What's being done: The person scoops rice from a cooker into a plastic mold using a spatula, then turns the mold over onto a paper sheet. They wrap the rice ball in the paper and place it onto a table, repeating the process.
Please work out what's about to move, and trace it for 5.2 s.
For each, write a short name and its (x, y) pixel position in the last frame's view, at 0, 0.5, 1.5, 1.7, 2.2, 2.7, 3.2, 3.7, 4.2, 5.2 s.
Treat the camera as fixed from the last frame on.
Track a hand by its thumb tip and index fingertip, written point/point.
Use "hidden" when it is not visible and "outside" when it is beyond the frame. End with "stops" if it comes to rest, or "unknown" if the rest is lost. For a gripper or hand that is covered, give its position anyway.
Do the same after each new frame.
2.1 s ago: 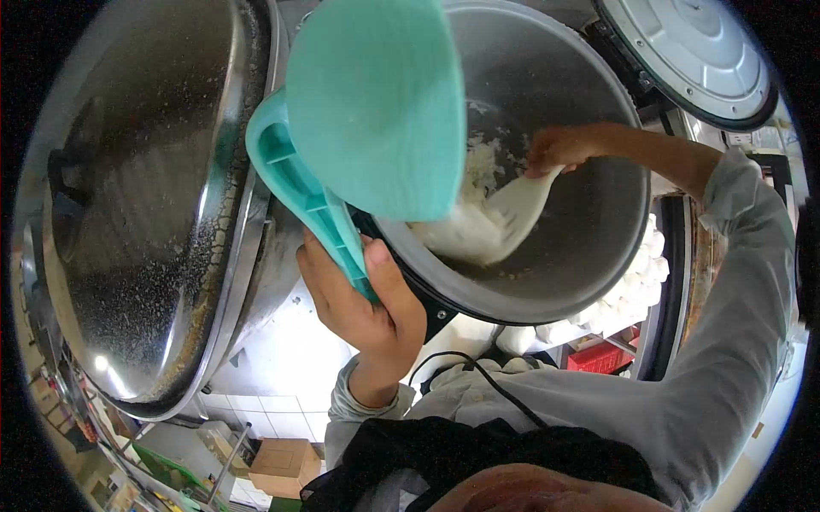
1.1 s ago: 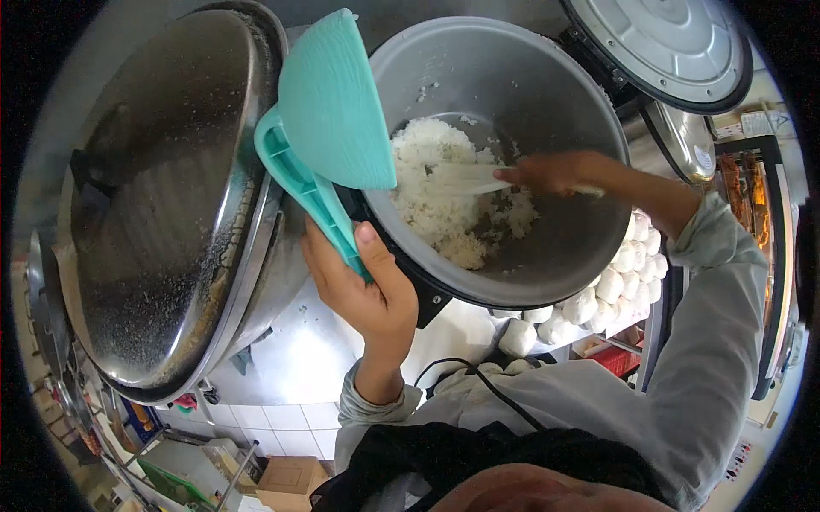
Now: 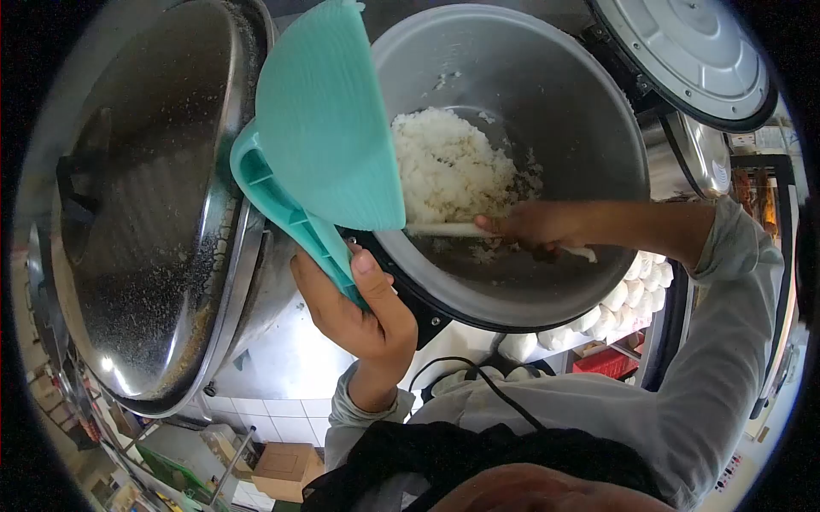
teal plastic rice mold with handle: (323, 131) (327, 133) (337, 135) (317, 136) (322, 123) (533, 145) (560, 167) (590, 198) (583, 231) (644, 237)
white slotted rice spatula: (459, 230) (477, 163) (471, 160) (463, 161) (503, 138) (611, 129) (592, 88) (690, 108) (569, 145) (580, 69)
portion of white rice: hidden hidden hidden (422, 161) (431, 141) (556, 122) (574, 170) (578, 118) (568, 120) (646, 156)
left hand: (355, 255)/(321, 224) (341, 263)/(313, 226) (346, 261)/(317, 228) (345, 261)/(323, 229) (356, 264)/(315, 213) (506, 257)/(445, 210) (560, 245)/(548, 225) (573, 243)/(562, 241) (605, 259)/(597, 251) (603, 308)/(597, 293)
right hand: (475, 217)/(520, 246) (497, 149)/(523, 196) (472, 184)/(496, 153) (457, 184)/(475, 153) (507, 179)/(514, 143) (630, 200)/(653, 139) (614, 182)/(615, 125) (736, 175)/(735, 164) (633, 229)/(613, 207) (612, 126)/(604, 95)

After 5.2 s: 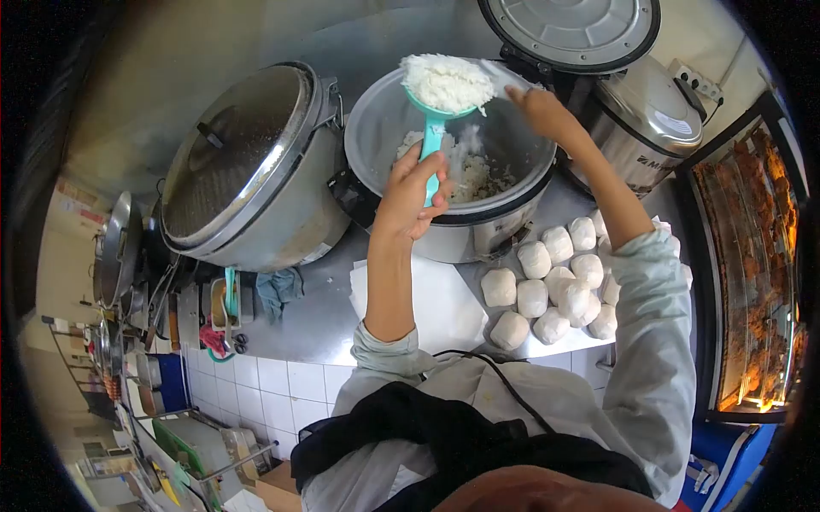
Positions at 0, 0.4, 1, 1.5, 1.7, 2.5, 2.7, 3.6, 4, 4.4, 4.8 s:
teal plastic rice mold with handle: (439, 108) (416, 116) (398, 114) (423, 118) (407, 120) (386, 123) (374, 121) (413, 323) (361, 304) (333, 301) (333, 302)
white slotted rice spatula: (495, 79) (463, 87) (445, 111) (433, 73) (406, 61) (460, 61) (501, 132) (487, 172) stops
portion of white rice: (447, 82) (414, 94) (403, 80) (425, 103) (408, 101) (382, 101) (366, 100) (402, 281) (411, 323) stops
left hand: (444, 158)/(445, 156) (428, 154)/(432, 148) (418, 140)/(417, 141) (422, 164)/(423, 155) (411, 172)/(407, 154) (394, 177)/(402, 157) (380, 179)/(392, 158) (396, 351)/(395, 334) (364, 342)/(350, 328) (334, 334)/(322, 321) (382, 382)/(385, 375)
right hand: (517, 103)/(508, 87) (485, 121)/(506, 126) (484, 145)/(506, 125) (463, 84)/(483, 89) (438, 72)/(462, 73) (489, 93)/(518, 114) (518, 148)/(548, 163) (499, 254)/(502, 247) (444, 374)/(437, 359) (439, 370)/(432, 358) (432, 373)/(426, 363)

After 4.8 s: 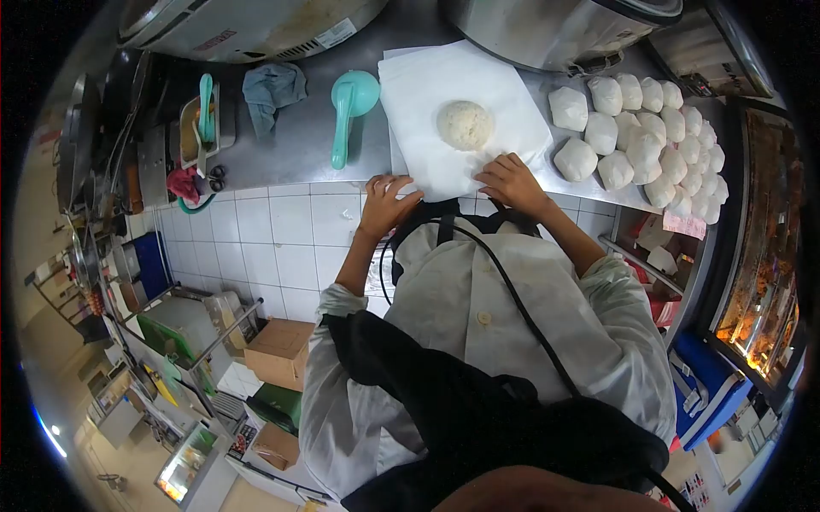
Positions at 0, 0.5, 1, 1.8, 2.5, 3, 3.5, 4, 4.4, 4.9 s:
white wrapping paper sheet: (461, 115) (463, 114) (461, 116) (460, 134) (463, 139) (458, 138) (459, 144) (457, 138) stops
left hand: (414, 203)/(421, 193) (426, 205)/(424, 191) (422, 173)/(424, 165) (440, 176)/(445, 160) (462, 169)/(470, 147) (464, 161)/(458, 140) (425, 162)/(424, 146) (425, 138)/(420, 121) (433, 144)/(434, 136) (436, 159)/(434, 131)
right hand: (485, 193)/(480, 179) (489, 181)/(493, 176) (503, 157)/(502, 147) (511, 144)/(522, 148) (470, 119)/(463, 102) (475, 167)/(456, 150) (501, 167)/(494, 154) (486, 135)/(495, 120) (485, 134)/(485, 132) (457, 140)/(474, 126)

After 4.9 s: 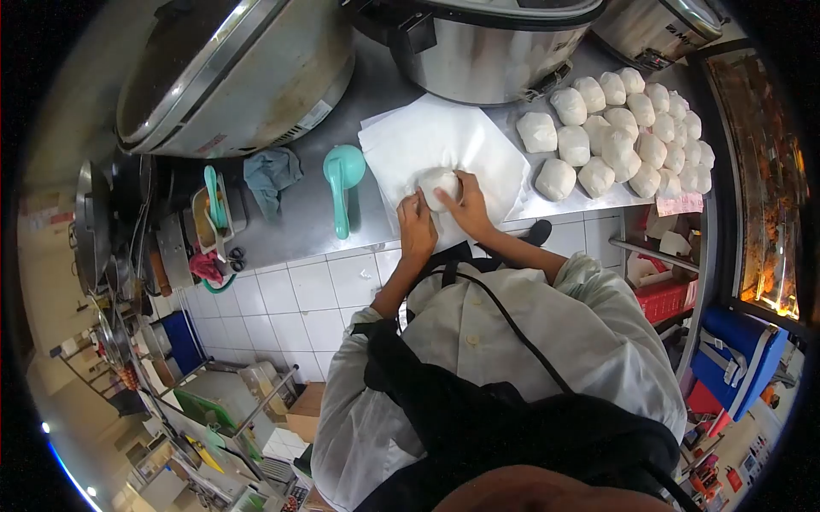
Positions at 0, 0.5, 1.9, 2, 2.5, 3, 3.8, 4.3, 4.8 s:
teal plastic rice mold with handle: (343, 170) (343, 170) (343, 170) (343, 170) (343, 170) (303, 167) (305, 11) outside outside
white wrapping paper sheet: (439, 188) (501, 156) (713, 182) (713, 182) (713, 182) hidden hidden hidden hidden
left hand: (427, 213)/(419, 188) (528, 186)/(509, 148) (579, 320)/(589, 282) (421, 395)/(419, 357) (348, 191)/(307, 187) (315, 184)/(308, 187) (338, 19)/(327, 24) (334, 3)/(311, 8) outside
right hand: (440, 192)/(454, 174) (504, 173)/(519, 127) (734, 200)/(721, 189) (734, 190)/(721, 182) outside outside outside (469, 4)/(475, 5) outside

